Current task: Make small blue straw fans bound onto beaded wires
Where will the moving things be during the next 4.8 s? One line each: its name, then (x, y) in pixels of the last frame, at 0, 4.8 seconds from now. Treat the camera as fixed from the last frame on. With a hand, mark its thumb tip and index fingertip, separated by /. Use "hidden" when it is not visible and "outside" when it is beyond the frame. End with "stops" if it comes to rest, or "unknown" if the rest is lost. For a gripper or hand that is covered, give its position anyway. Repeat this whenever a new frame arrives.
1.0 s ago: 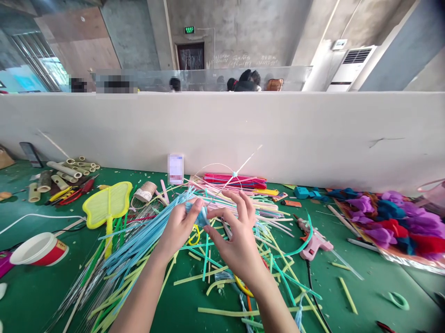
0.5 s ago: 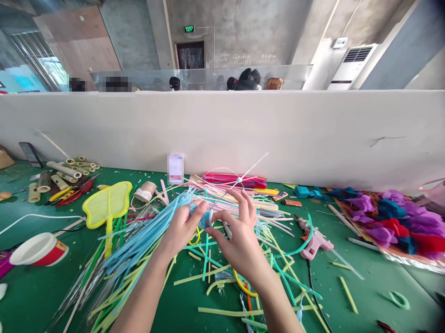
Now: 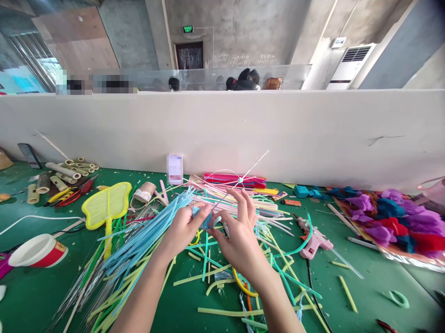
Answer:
right hand: (217, 226)/(215, 224) (206, 222)/(205, 213)

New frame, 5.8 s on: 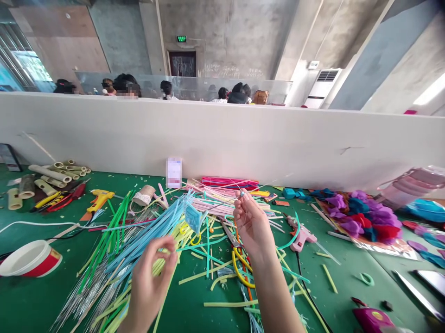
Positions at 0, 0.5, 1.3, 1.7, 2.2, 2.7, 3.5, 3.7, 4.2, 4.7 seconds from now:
small blue straw fan on beaded wire hoop: (194, 218) (204, 195) (211, 194) (210, 199) (201, 194) (201, 192) (206, 195) (206, 194) (213, 199) (213, 199)
scissors with red and yellow loop handles: (240, 256) (240, 256) (240, 256) (240, 256) (240, 256) (245, 250) (236, 232) (238, 230) (240, 226) (240, 222)
right hand: (243, 194)/(243, 191) (259, 190)/(250, 186) (220, 204)/(218, 210) (224, 200)/(219, 208) (250, 227)/(247, 226) (244, 260)/(249, 258) (229, 237)/(237, 232) (231, 237)/(239, 231) (233, 231)/(242, 226) (234, 226)/(244, 223)

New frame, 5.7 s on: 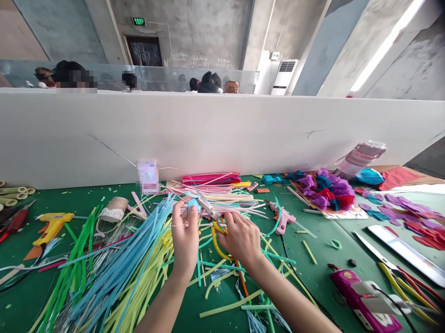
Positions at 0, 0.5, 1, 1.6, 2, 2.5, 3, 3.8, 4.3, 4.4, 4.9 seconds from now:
small blue straw fan on beaded wire hoop: (193, 204) (194, 204) (188, 199) (193, 204) (204, 209) (213, 210) (213, 207) (209, 205) stops
scissors with red and yellow loop handles: (219, 221) (218, 224) (229, 227) (233, 245) (247, 239) stops
left hand: (195, 205)/(190, 200) (197, 205)/(192, 199) (189, 202)/(185, 196) (190, 201)/(189, 196) (201, 206)/(200, 201) (202, 209)/(209, 204) (203, 211)/(200, 221) (200, 209)/(199, 216) (199, 208)/(201, 216) (201, 208)/(203, 214) (205, 208)/(202, 211)
right hand: (221, 224)/(225, 223) (223, 227)/(224, 228) (222, 235)/(233, 234) (234, 238)/(236, 240) (217, 204)/(213, 211) (225, 199)/(222, 206) (227, 200)/(224, 205) (225, 201)/(222, 205) (223, 202)/(218, 205) (222, 202)/(217, 206) (220, 203)/(216, 210)

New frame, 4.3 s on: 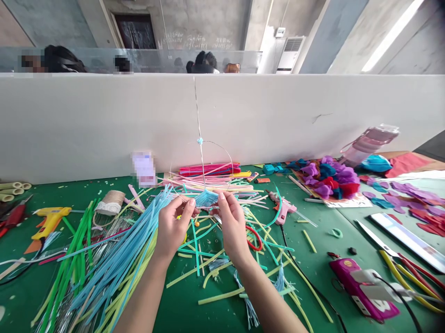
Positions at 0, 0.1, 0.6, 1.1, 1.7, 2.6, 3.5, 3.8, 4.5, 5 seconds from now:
small blue straw fan on beaded wire hoop: (206, 198) (206, 198) (205, 201) (200, 199) (199, 203) (199, 203) (142, 188) (178, 205) (191, 210) (190, 208)
scissors with red and yellow loop handles: (245, 236) (245, 236) (245, 236) (245, 236) (245, 236) (245, 236) (243, 238) (262, 218) (241, 226) (239, 223)
left hand: (194, 202)/(197, 209) (196, 201)/(198, 207) (201, 201)/(198, 204) (200, 201)/(196, 197) (198, 200)/(196, 198) (196, 201)/(192, 194) (144, 190)/(141, 183) (179, 203)/(180, 197) (193, 207)/(198, 199) (194, 207)/(199, 197)
right hand: (220, 194)/(215, 197) (218, 194)/(214, 198) (216, 195)/(213, 202) (207, 199)/(204, 197) (205, 202)/(203, 205) (210, 207)/(207, 212) (247, 238)/(246, 224) (257, 224)/(259, 211) (246, 228)/(242, 212) (245, 228)/(239, 212)

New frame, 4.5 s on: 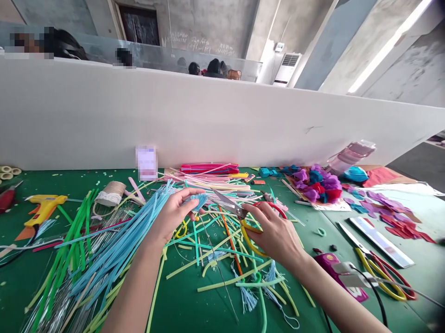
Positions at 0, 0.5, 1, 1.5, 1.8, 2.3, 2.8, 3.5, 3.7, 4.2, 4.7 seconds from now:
scissors with red and yellow loop handles: (247, 216) (245, 213) (246, 214) (248, 207) (247, 205) (246, 208) (246, 208) (247, 203) stops
left hand: (201, 199)/(205, 192) (203, 198)/(206, 191) (203, 199)/(207, 193) (203, 200)/(205, 193) (206, 203)/(205, 193) (207, 201)/(205, 190) (210, 201)/(207, 189) (209, 202)/(207, 192) (207, 202)/(205, 192) (209, 203)/(209, 193) (211, 205)/(211, 195)
right hand: (247, 221)/(244, 207) (246, 221)/(241, 206) (252, 221)/(241, 205) (254, 209)/(243, 202) (247, 215)/(248, 200) (246, 213)/(241, 202) (245, 214)/(240, 201) (255, 204)/(245, 195) (256, 201)/(246, 193) (241, 200)/(247, 195) (238, 204)/(250, 201)

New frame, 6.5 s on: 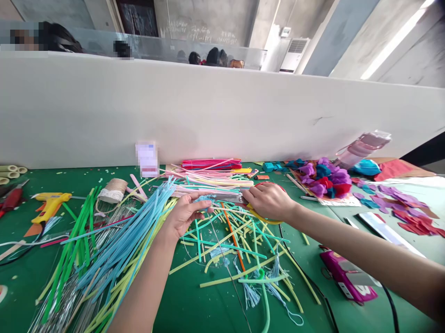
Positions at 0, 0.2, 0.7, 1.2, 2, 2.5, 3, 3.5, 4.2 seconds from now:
scissors with red and yellow loop handles: (247, 198) (246, 198) (244, 196) (244, 197) (251, 225) stops
left hand: (213, 202)/(211, 192) (214, 203)/(211, 193) (213, 202)/(209, 192) (216, 205)/(212, 195) (213, 204)/(210, 197) (214, 202)/(209, 195) (204, 196)/(204, 200) (206, 197)/(205, 200) (203, 194)/(203, 197)
right hand: (242, 199)/(250, 197) (243, 198)/(250, 198) (234, 209)/(246, 193) (239, 202)/(249, 199) (244, 215)/(245, 214) (209, 196)/(214, 204) (212, 193)/(218, 202) (213, 197)/(219, 203) (217, 195)/(221, 200)

